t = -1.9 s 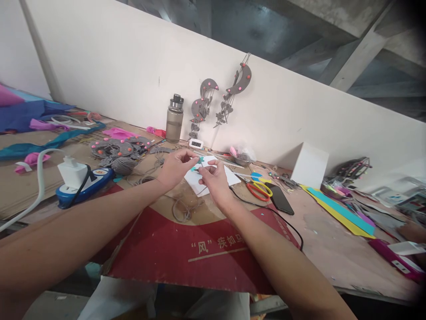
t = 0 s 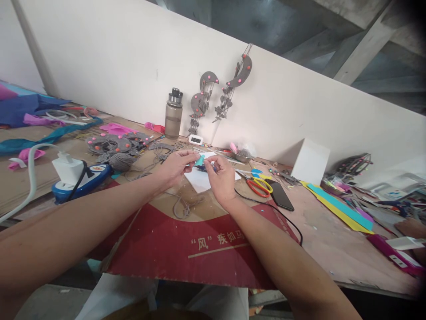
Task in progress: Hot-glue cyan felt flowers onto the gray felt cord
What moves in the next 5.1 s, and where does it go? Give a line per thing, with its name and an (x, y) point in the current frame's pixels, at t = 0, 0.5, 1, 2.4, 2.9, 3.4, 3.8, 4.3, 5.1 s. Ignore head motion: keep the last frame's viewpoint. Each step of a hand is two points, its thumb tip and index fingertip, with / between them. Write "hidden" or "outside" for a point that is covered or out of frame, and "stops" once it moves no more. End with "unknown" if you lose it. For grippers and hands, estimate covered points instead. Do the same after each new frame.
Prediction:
cyan felt flower: (200, 161) (200, 161) (203, 163) (201, 165) (200, 166) (199, 171) stops
left hand: (201, 156)/(199, 160) (201, 158)/(199, 160) (202, 161)/(200, 162) (197, 163)/(198, 163) (196, 165)/(198, 165) (199, 170)/(197, 172) (199, 165)/(200, 168) (200, 170)/(200, 172) (198, 171)/(198, 173)
right hand: (208, 162)/(206, 163) (207, 162)/(204, 161) (210, 160)/(209, 162) (207, 162)/(204, 162) (205, 164)/(204, 165) (204, 170)/(202, 171) (206, 170)/(204, 170) (204, 171)/(202, 171) (203, 171)/(201, 171)

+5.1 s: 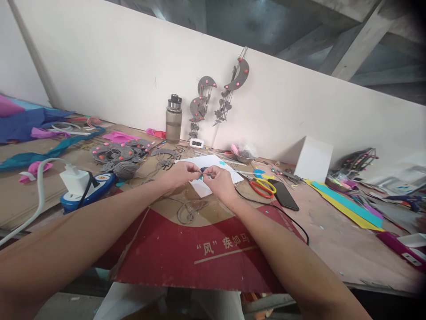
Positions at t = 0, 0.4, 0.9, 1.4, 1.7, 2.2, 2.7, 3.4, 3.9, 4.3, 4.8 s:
left hand: (200, 176)/(200, 177) (197, 178)/(202, 172) (192, 169)/(197, 169) (193, 161)/(191, 174) (192, 164)/(192, 169) (193, 169)/(194, 169) (194, 164)/(194, 167) (191, 167)/(189, 170) (187, 158)/(183, 166) (196, 169)/(200, 172) (200, 176)/(200, 178)

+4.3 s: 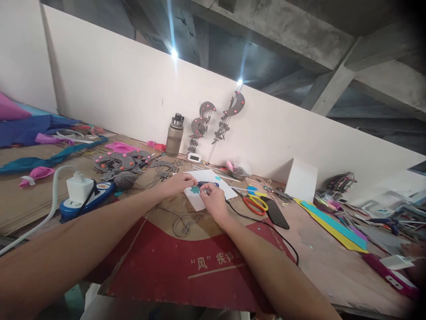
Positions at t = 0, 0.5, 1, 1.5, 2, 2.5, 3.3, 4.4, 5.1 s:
gray felt cord: (182, 224) (183, 224) (182, 224) (183, 224) (183, 224) (183, 224) (183, 223) (152, 199) (177, 220)
cyan felt flower: (195, 189) (198, 191) (196, 190) (198, 193) (198, 192) (197, 187) (198, 189) (172, 156) (185, 167)
left hand: (194, 183)/(197, 186) (198, 190)/(197, 191) (195, 189)/(195, 190) (197, 191)/(199, 192) (196, 190)/(197, 193) (195, 187)/(196, 189) (197, 189)/(198, 194) (171, 154)/(170, 154) (183, 164)/(181, 165)

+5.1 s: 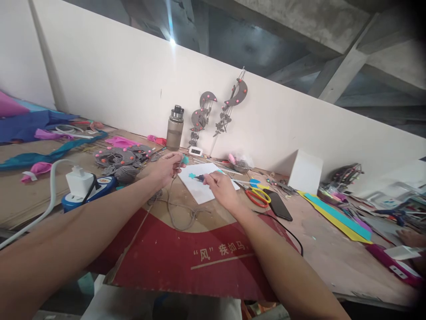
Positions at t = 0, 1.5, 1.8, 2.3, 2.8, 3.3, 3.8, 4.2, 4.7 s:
blue hot glue gun: (202, 179) (202, 179) (202, 179) (202, 179) (202, 179) (211, 180) (214, 178) (222, 168) (224, 172)
cyan felt flower: (186, 160) (204, 184) (203, 184) (201, 178) (196, 169) (198, 169) (194, 182) (194, 176) (194, 177)
left hand: (184, 157)/(181, 158) (204, 180)/(208, 173) (205, 180)/(211, 174) (201, 173)/(204, 170) (196, 165)/(195, 167) (198, 167)/(197, 167) (196, 181)/(194, 181) stops
right hand: (206, 175)/(204, 187) (209, 175)/(207, 173) (209, 177)/(209, 168) (218, 170)/(214, 172) (214, 171)/(209, 176) (217, 188)/(222, 182) (217, 186)/(221, 186) (225, 181)/(229, 175) (227, 182)/(234, 177)

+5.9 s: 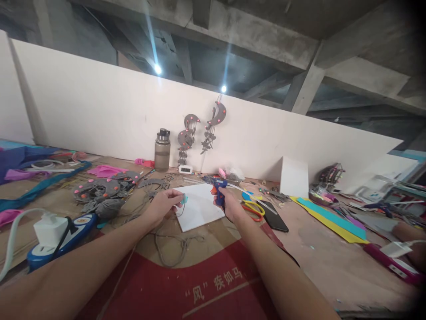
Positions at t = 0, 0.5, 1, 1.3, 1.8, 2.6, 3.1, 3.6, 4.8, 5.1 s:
blue hot glue gun: (217, 184) (211, 187) (210, 179) (208, 179) (205, 179) (194, 185) (192, 188) stops
cyan felt flower: (184, 199) (183, 197) (181, 194) (182, 194) (180, 189) (174, 184) stops
left hand: (185, 198)/(183, 200) (184, 195)/(182, 197) (181, 192)/(179, 192) (182, 191)/(180, 193) (180, 187)/(179, 188) (175, 181)/(174, 184) stops
right hand: (218, 189)/(216, 190) (210, 194)/(211, 195) (208, 192)/(211, 184) (208, 192)/(210, 181) (207, 192)/(207, 181) (201, 198)/(201, 184) (198, 200)/(197, 191) stops

